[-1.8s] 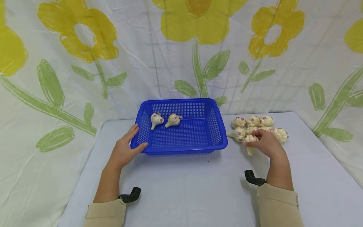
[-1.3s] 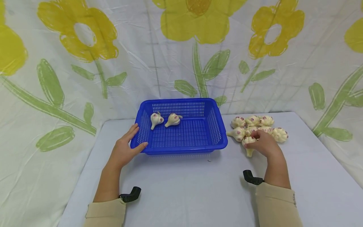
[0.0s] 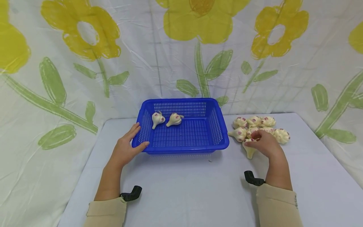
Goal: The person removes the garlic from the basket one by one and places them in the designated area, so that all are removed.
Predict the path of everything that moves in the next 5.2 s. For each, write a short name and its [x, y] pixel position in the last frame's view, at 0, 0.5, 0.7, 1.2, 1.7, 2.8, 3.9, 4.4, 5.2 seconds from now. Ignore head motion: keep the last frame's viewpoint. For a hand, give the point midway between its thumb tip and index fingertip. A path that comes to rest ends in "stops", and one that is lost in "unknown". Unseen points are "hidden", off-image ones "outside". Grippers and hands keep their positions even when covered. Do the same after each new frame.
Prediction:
garlic bulb: [175, 120] [175, 120] [175, 120] [175, 120] [175, 120] [175, 120] [176, 123] [177, 120] [184, 100]
right hand: [245, 141] [245, 138] [246, 137] [241, 127] [200, 108] [169, 112] [175, 124] [176, 122] [182, 102]

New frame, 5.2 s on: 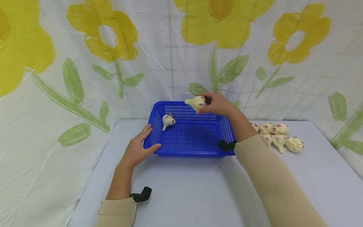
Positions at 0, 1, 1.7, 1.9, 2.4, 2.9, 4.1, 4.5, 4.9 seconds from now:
garlic bulb: [197, 103] [258, 126] [288, 135] [290, 141] [290, 151] [287, 154] stops
right hand: [194, 105] [255, 124] [284, 135] [286, 139] [287, 151] [283, 154] [281, 150] [281, 150] unknown

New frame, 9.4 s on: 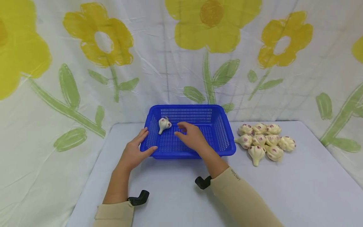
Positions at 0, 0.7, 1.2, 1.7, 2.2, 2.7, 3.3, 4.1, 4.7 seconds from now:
garlic bulb: [164, 124] [163, 124] [163, 125] [163, 125] [163, 128] [161, 135] stops
right hand: [174, 129] [157, 120] [160, 125] [159, 127] [160, 128] [159, 131] [160, 135] stops

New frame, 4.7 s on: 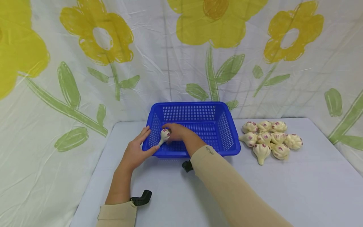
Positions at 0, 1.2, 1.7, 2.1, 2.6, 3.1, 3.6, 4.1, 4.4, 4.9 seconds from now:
garlic bulb: [165, 135] [164, 132] [164, 130] [165, 129] [165, 125] [164, 119] [174, 116] [216, 116] [241, 119] [267, 128]
right hand: [162, 135] [161, 133] [161, 131] [161, 131] [161, 127] [160, 121] [171, 116] [214, 116] [238, 118] [264, 126]

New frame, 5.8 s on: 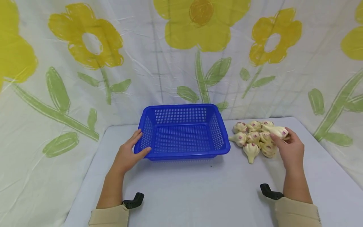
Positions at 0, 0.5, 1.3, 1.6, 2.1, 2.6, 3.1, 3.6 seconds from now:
garlic bulb: [279, 132] [292, 139] [288, 148] [286, 149] stops
right hand: [277, 131] [289, 137] [287, 145] [286, 146] stops

